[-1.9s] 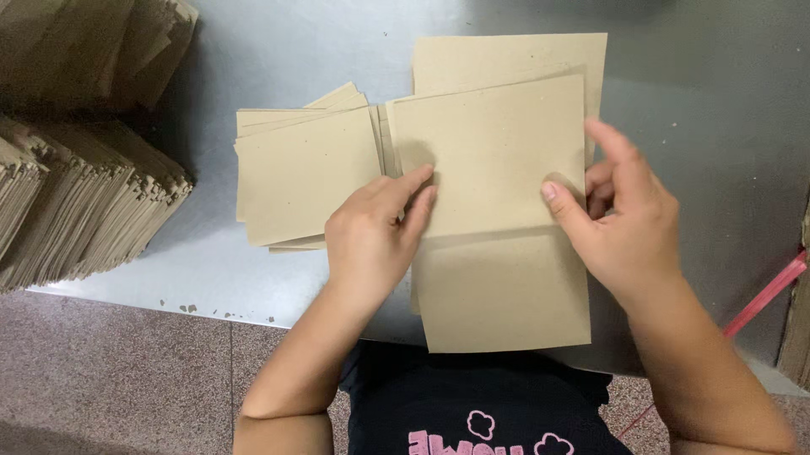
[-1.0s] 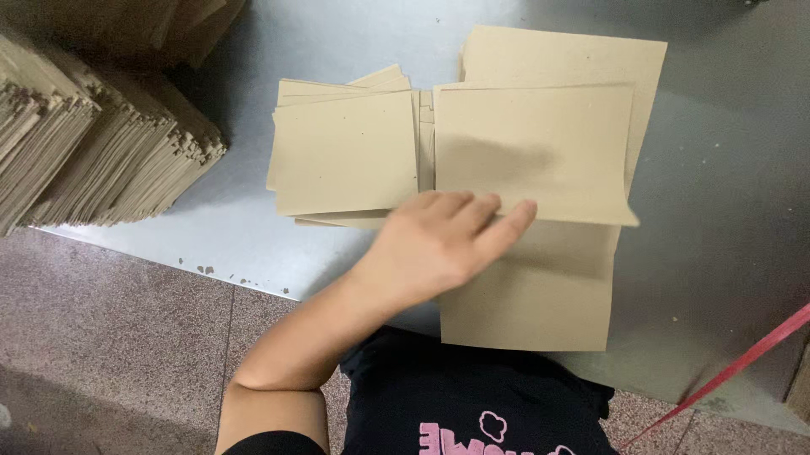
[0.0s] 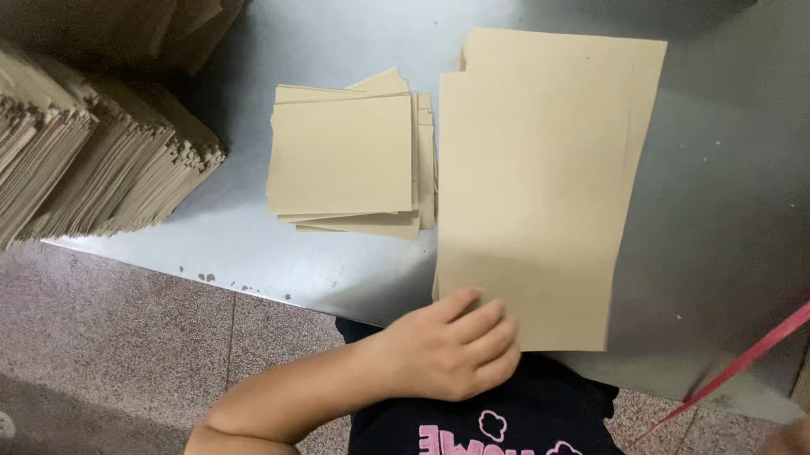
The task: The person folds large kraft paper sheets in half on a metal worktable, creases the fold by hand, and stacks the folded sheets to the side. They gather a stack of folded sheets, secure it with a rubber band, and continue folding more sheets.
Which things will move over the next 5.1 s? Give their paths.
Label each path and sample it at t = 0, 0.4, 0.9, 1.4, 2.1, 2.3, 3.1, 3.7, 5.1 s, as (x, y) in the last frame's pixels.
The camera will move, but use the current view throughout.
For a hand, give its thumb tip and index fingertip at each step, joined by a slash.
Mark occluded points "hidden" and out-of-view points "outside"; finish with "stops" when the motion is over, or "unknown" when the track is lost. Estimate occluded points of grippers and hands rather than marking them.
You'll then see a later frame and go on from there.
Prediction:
kraft paper sheet: (532, 212) (543, 178) (546, 178) (552, 178) (543, 176) (543, 183) (544, 175) (523, 169) (339, 152)
left hand: (501, 357)/(515, 339) (471, 332)/(473, 322) (436, 293)/(456, 279) (457, 293)/(464, 268) (466, 322)/(471, 286) (460, 328)/(487, 297) (455, 229)/(438, 175) (464, 229)/(454, 194) (465, 324)/(487, 294)

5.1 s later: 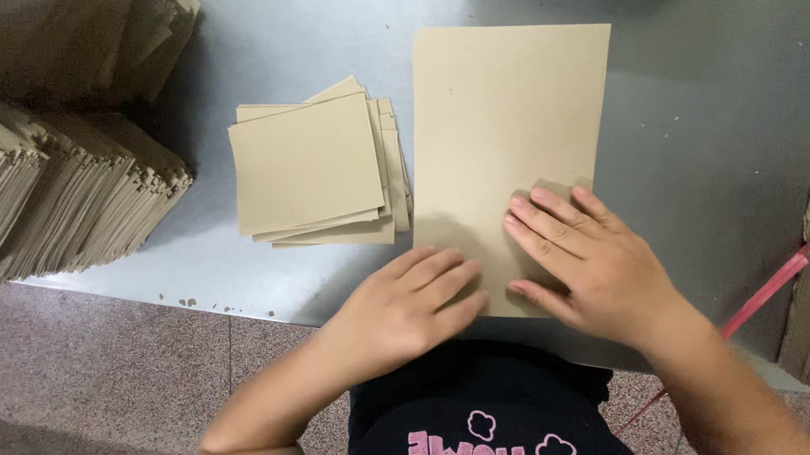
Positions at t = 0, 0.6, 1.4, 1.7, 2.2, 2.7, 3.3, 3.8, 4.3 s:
kraft paper sheet: (506, 169) (510, 170) (509, 167) (507, 172) (503, 188) (498, 179) (504, 177) (510, 169) (307, 169)
left hand: (453, 322)/(470, 290) (453, 312)/(474, 276) (452, 330)/(463, 288) (455, 313)/(464, 291) (427, 269)/(445, 251) (435, 218)/(394, 139) (464, 248)/(445, 182) (467, 252)/(490, 220) (353, 261)/(354, 233)
right hand: (512, 287)/(508, 223) (512, 331)/(494, 280) (517, 331)/(495, 276) (519, 321)/(489, 274) (570, 309)/(531, 286) (554, 226)/(600, 167) (501, 273)/(502, 249) (519, 319)/(519, 283) (519, 324)/(512, 291)

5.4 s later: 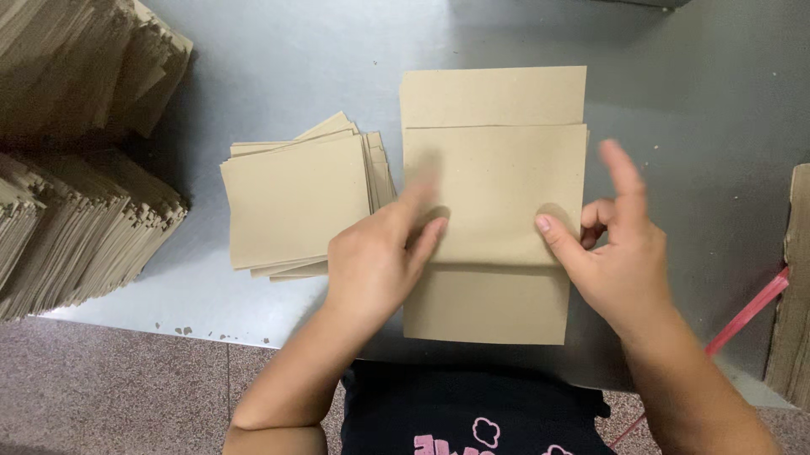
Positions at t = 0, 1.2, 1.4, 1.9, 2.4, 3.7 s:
kraft paper sheet: (494, 195) (305, 210) stops
kraft paper sheet: (486, 297) (486, 297) (492, 198) (508, 194) (504, 175) (327, 201)
left hand: (443, 223)/(426, 173) (298, 264)/(316, 246) (348, 306)/(344, 255) (448, 230)/(412, 157) (465, 212)/(441, 161) (382, 311)/(378, 285)
right hand: (544, 222)/(609, 153) (510, 348)/(499, 317) (512, 341)/(508, 327) (571, 247)/(609, 163) (541, 222)/(553, 189) (499, 347)/(481, 310)

